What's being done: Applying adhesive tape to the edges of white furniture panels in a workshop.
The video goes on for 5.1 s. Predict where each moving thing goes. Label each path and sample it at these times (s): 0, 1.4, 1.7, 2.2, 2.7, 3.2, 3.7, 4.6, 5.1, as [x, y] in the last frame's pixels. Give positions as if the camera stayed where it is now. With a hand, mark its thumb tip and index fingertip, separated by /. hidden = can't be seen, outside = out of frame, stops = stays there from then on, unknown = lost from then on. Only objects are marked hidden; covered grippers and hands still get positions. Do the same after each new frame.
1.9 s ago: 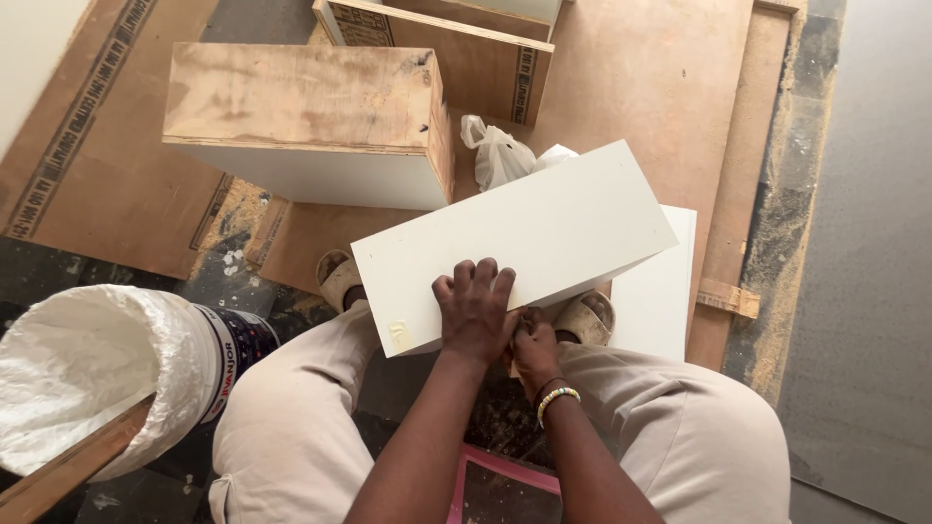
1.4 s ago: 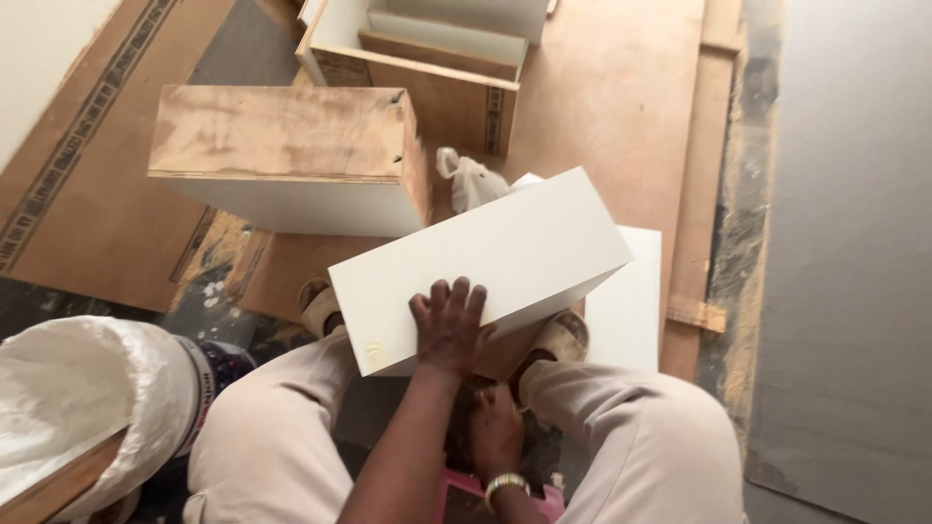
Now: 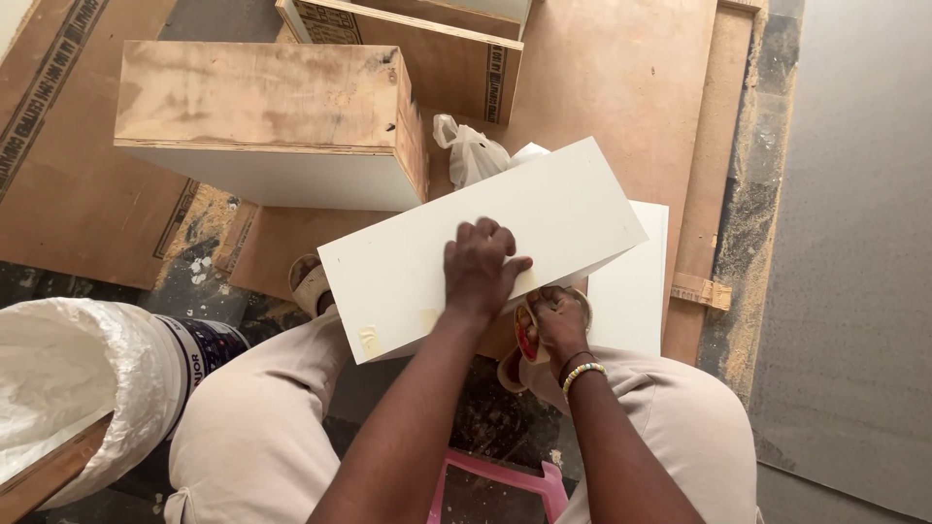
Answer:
roll of masking tape: [529, 330] [642, 293] [603, 287] [593, 293] [579, 306] [579, 296] [578, 297] [574, 317] [570, 318]
left hand: [531, 273]/[508, 257] [517, 271]/[486, 207] [574, 233]/[544, 187] [593, 253]/[575, 253] [578, 258]/[558, 261] [576, 253]/[556, 256] [577, 254]/[556, 257] [577, 252]/[555, 257] [568, 254]/[546, 256]
right hand: [529, 290]/[524, 298] [639, 282]/[645, 264] [606, 276]/[617, 250] [598, 267]/[625, 234] [582, 276]/[584, 267] [579, 278]/[581, 271] [577, 281]/[583, 275] [589, 286]/[587, 278] [576, 285]/[576, 280]

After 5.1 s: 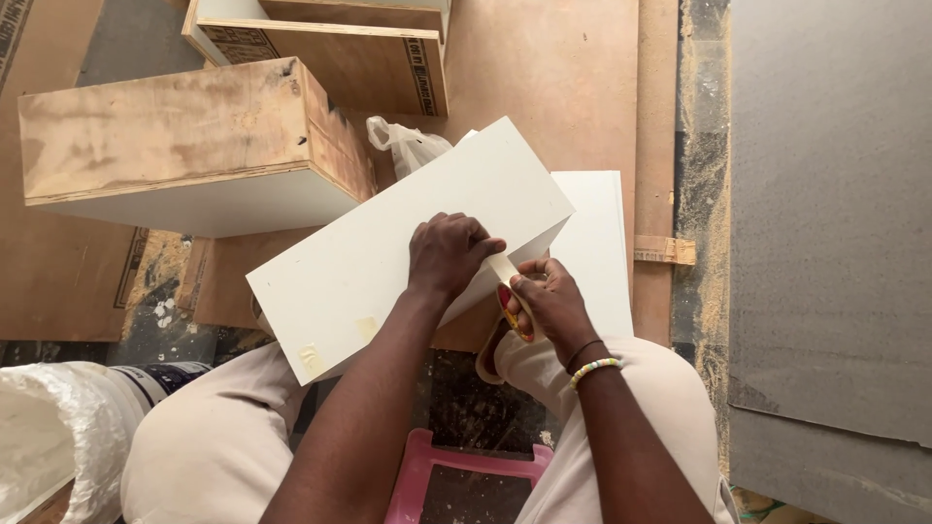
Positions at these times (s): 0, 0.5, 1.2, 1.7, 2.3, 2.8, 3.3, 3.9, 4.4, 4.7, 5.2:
roll of masking tape: [517, 310] [517, 307] [507, 307] [526, 303] [553, 258] [550, 292] [545, 297] [595, 258] [572, 251] [578, 265] [576, 270]
left hand: [504, 246]/[483, 251] [513, 240]/[484, 234] [510, 261]/[487, 218] [509, 256]/[493, 209] [543, 225]/[526, 223] [536, 218]/[515, 201] [550, 238]/[529, 200] [545, 242]/[527, 188] [565, 224]/[542, 218] [560, 202]/[549, 208] [557, 205]/[537, 194]
right hand: [516, 276]/[519, 271] [514, 268]/[517, 269] [514, 268]/[507, 262] [529, 284]/[533, 283] [556, 229]/[564, 202] [542, 245]/[543, 252] [538, 247]/[537, 250] [584, 253]/[597, 232] [574, 226]/[582, 199] [574, 224]/[575, 224] [566, 224]/[565, 235]

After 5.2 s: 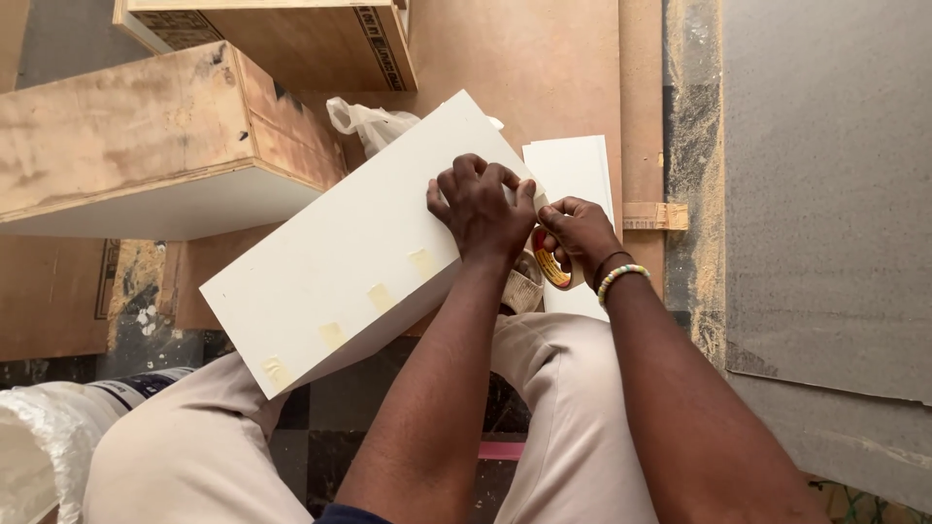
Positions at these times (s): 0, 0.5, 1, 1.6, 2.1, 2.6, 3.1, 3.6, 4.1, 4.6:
white laminated drawer box: [374, 246] [374, 246] [374, 246] [374, 246] [365, 258] [365, 258] [386, 244] [419, 179] stops
roll of masking tape: [555, 256] [556, 260] [557, 250] [603, 258] [504, 278] [470, 281] [477, 315] [486, 355] [496, 405] [518, 377]
left hand: [527, 187]/[503, 177] [550, 199]/[510, 162] [536, 205]/[508, 151] [360, 278]/[305, 225] [227, 310]/[209, 306] [233, 339]/[209, 335] [297, 355]/[287, 344] [381, 311]/[351, 307] [375, 287]/[377, 272] [377, 290]/[379, 280]
right hand: [540, 207]/[540, 219] [548, 221]/[539, 220] [550, 239]/[560, 245] [591, 227]/[598, 228] [476, 272]/[510, 235] [440, 247]/[462, 230] [445, 234]/[474, 211] [473, 151]/[500, 136] [495, 406]/[507, 361] [497, 364]/[505, 331]

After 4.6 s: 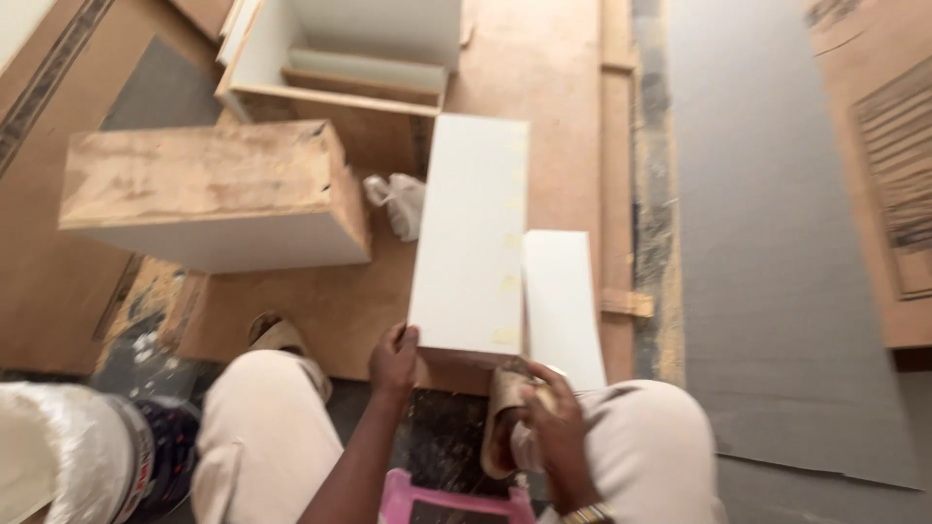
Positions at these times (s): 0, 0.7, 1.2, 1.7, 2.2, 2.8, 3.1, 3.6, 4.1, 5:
white laminated drawer box: [472, 240] [475, 259] [475, 253] [482, 247] [470, 244] stops
roll of masking tape: [540, 406] [534, 392] [542, 356] [544, 347] [543, 350] [544, 353] [544, 352] [545, 369] [447, 425] [419, 409]
left hand: [420, 327]/[417, 322] [379, 383]/[372, 357] [421, 352]/[409, 334] [432, 354]/[415, 338] [427, 352]/[414, 343] [419, 348]/[417, 341] [416, 348]/[417, 339] [410, 351]/[415, 328] [415, 387]/[426, 385] [441, 341]/[427, 332]
right hand: [525, 393]/[530, 368] [507, 391]/[528, 348] [509, 349]/[526, 330] [510, 336]/[531, 328] [511, 340]/[528, 330] [512, 346]/[530, 329] [511, 347]/[529, 331] [532, 365]/[558, 336] [435, 448]/[481, 370] [432, 369]/[427, 377]

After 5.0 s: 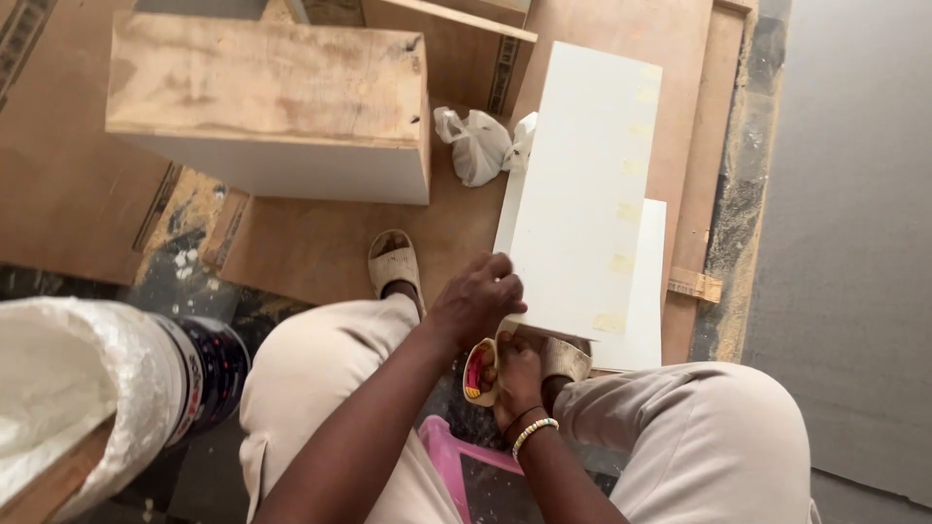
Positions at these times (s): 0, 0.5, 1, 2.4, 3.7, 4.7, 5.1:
roll of masking tape: [482, 371] [482, 370] hidden [538, 369] [513, 387] [557, 379] [556, 389]
left hand: [522, 306]/[507, 294] [515, 323]/[517, 299] [507, 315]/[521, 294] [549, 335]/[533, 332] [534, 319]/[555, 294] [586, 316]/[565, 310] [611, 317]/[590, 311]
right hand: [499, 331]/[492, 338] [499, 332]/[491, 331] [464, 403]/[460, 393] [547, 358]/[556, 333] [527, 350]/[521, 342] [576, 348]/[577, 333] [578, 354]/[572, 353]

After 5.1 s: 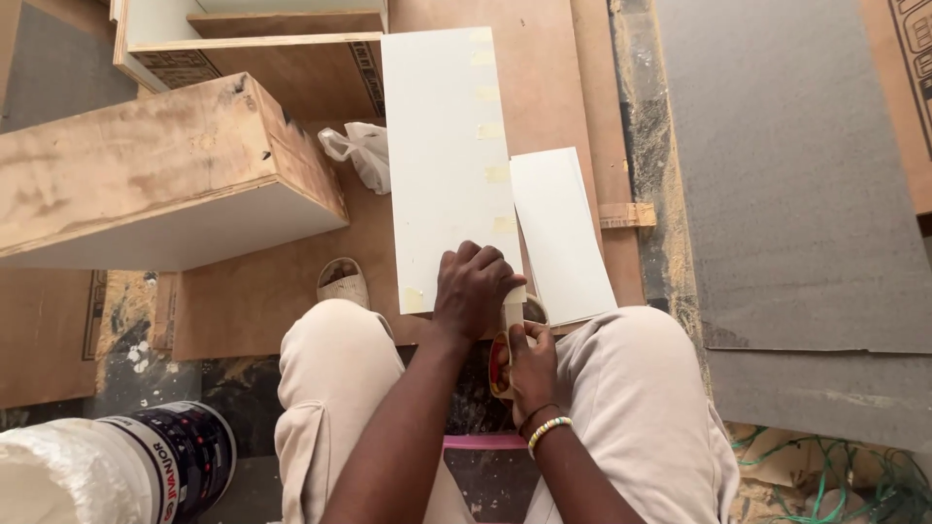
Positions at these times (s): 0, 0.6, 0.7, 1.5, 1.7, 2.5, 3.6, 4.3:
roll of masking tape: [504, 364] [498, 358] [495, 358] [540, 340] [545, 349] [474, 367] hidden [566, 301]
left hand: [524, 279]/[505, 280] [518, 305]/[508, 269] [513, 307]/[506, 267] [495, 309]/[500, 266] [469, 312]/[493, 264] [495, 289]/[481, 289] [481, 306]/[493, 272] [436, 256]/[390, 228]
right hand: [513, 324]/[513, 324] [505, 308]/[494, 311] [501, 307]/[491, 311] [509, 337]/[523, 295] [503, 354]/[510, 299] [479, 324]/[483, 321] [488, 321]/[485, 318] [541, 292]/[569, 261]

